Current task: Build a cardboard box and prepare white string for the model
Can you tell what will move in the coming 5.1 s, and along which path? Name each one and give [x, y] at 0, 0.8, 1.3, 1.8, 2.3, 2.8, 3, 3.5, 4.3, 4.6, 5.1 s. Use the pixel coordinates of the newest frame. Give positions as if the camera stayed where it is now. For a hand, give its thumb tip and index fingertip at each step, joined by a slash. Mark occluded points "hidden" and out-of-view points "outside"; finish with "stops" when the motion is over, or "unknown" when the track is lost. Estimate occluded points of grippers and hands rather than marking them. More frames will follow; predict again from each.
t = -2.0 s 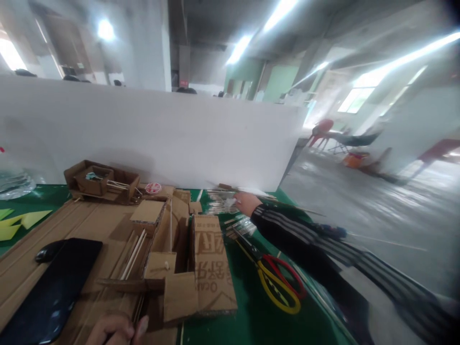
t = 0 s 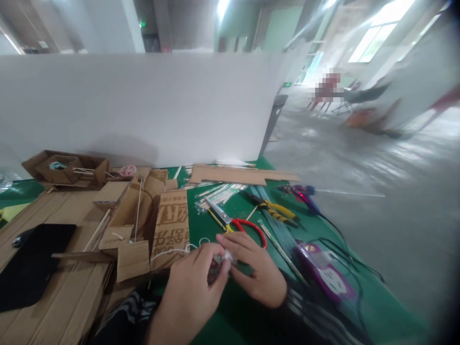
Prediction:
white string bundle: [221, 261] [216, 293] [227, 257] [227, 281] [224, 273] [227, 268] [226, 272] [227, 268] [225, 274] [228, 272] [230, 258]
left hand: [223, 259]/[224, 256] [205, 268]/[212, 255] [173, 272]/[169, 280] [183, 326]/outside [183, 318]/[182, 306] [194, 310]/[193, 278] [189, 306]/[195, 291] [200, 326]/[202, 296] [183, 323]/[182, 318] [189, 338]/[194, 314] [192, 331]/[199, 325]
right hand: [227, 260]/[214, 242] [217, 266]/[214, 273] [244, 227]/[234, 224] [217, 336]/[197, 296] [195, 311]/[195, 321] [200, 315]/[198, 326] [200, 336]/outside [219, 307]/[213, 320] outside [203, 335]/outside [199, 299]/[207, 313]

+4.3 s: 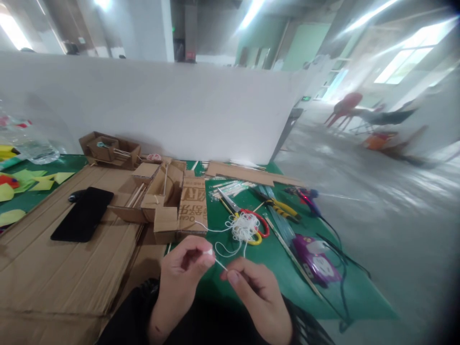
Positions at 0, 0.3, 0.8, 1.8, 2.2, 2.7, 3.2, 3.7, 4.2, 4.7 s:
white string bundle: [243, 228] [244, 229] [243, 226] [241, 232] [243, 229] [242, 231] [239, 241] [239, 241] [237, 234] [238, 240]
left hand: [211, 253]/[210, 252] [216, 259]/[218, 251] [211, 269]/[216, 268] [209, 272]/[203, 258] [218, 279]/[218, 274] [214, 264]/[211, 260] [206, 264]/[205, 258] [214, 270]/[217, 263] [216, 269]/[221, 267] [215, 267]/[218, 260]
right hand: [227, 267]/[222, 283] [224, 262]/[223, 279] [218, 249]/[223, 261] [220, 270]/[222, 286] [217, 252]/[221, 263] [213, 259]/[215, 272] [220, 275]/[216, 286] [219, 261]/[221, 272] [221, 251]/[222, 259] [217, 266]/[219, 275]

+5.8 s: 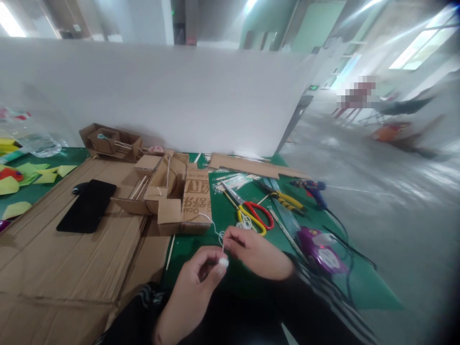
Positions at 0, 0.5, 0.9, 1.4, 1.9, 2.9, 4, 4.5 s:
white string bundle: [224, 240] [222, 239] [238, 239] [223, 249] [220, 244] [242, 241] [223, 241] [243, 244]
left hand: [224, 262]/[227, 259] [219, 251]/[219, 248] [213, 247]/[212, 243] [218, 256]/[221, 254] [223, 255]/[216, 259] [210, 250]/[211, 245] [218, 251]/[215, 252] [208, 249]/[204, 236]
right hand: [224, 241]/[228, 252] [223, 244]/[224, 256] [214, 258]/[219, 273] [218, 245]/[220, 255] [223, 245]/[223, 255] [216, 254]/[217, 264] [220, 249]/[217, 256] [210, 260]/[209, 271]

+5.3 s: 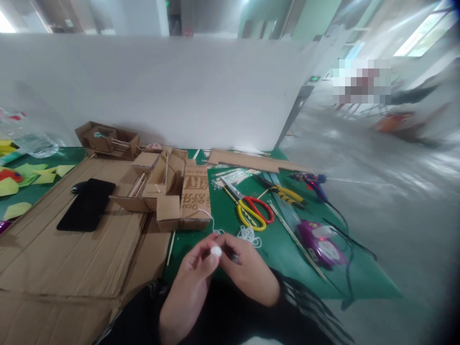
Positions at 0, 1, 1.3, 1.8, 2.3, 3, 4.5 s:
white string bundle: [243, 236] [243, 236] [243, 239] [243, 236] [218, 243] [224, 239] [240, 239]
left hand: [215, 252]/[216, 246] [218, 254]/[214, 243] [215, 254]/[211, 244] [217, 255]/[218, 248] [220, 256]/[218, 255] [205, 246]/[204, 240] [215, 257]/[212, 249]
right hand: [213, 247]/[211, 254] [221, 254]/[221, 265] [222, 259]/[224, 271] [219, 248]/[220, 255] [219, 242]/[221, 248] [226, 248]/[229, 255] [220, 258]/[220, 270]

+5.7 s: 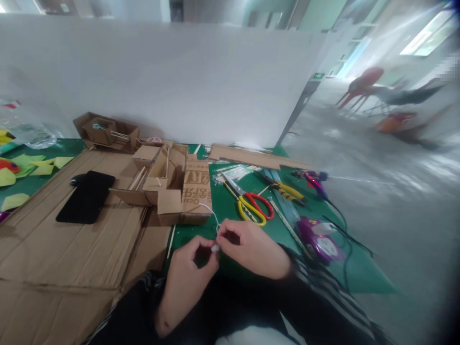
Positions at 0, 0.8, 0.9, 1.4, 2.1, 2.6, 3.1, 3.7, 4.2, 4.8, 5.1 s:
left hand: [216, 250]/[217, 252] [210, 240]/[207, 241] [210, 241]/[208, 239] [214, 246]/[217, 237] [211, 246]/[212, 243] [217, 246]/[214, 246] [215, 247]/[210, 242] [211, 245]/[213, 238] [218, 252]/[221, 247] [219, 250]/[218, 250] [216, 244]/[214, 243]
right hand: [220, 239]/[222, 246] [211, 249]/[211, 262] [210, 249]/[210, 261] [218, 236]/[217, 243] [219, 236]/[219, 243] [217, 242]/[216, 250] [219, 252]/[220, 263] [221, 240]/[220, 250] [225, 233]/[225, 241] [220, 243]/[222, 252] [222, 252]/[220, 264]

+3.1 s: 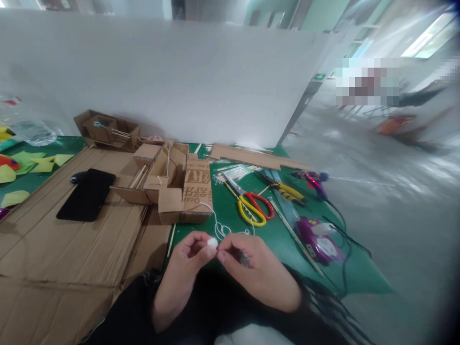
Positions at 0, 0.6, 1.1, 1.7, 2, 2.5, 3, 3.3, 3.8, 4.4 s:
left hand: [216, 246]/[210, 241] [211, 244]/[214, 237] [219, 250]/[221, 246] [219, 249]/[219, 248] [217, 243]/[215, 242] [214, 244]/[214, 235] [220, 249]/[224, 249] [217, 247]/[220, 246] [212, 239]/[210, 237] [214, 245]/[216, 239]
right hand: [219, 251]/[221, 262] [221, 239]/[220, 249] [226, 233]/[226, 240] [221, 242]/[223, 251] [222, 251]/[221, 263] [220, 250]/[222, 262] [224, 239]/[226, 247] [219, 236]/[223, 245] [216, 246]/[217, 258] [218, 240]/[219, 250]

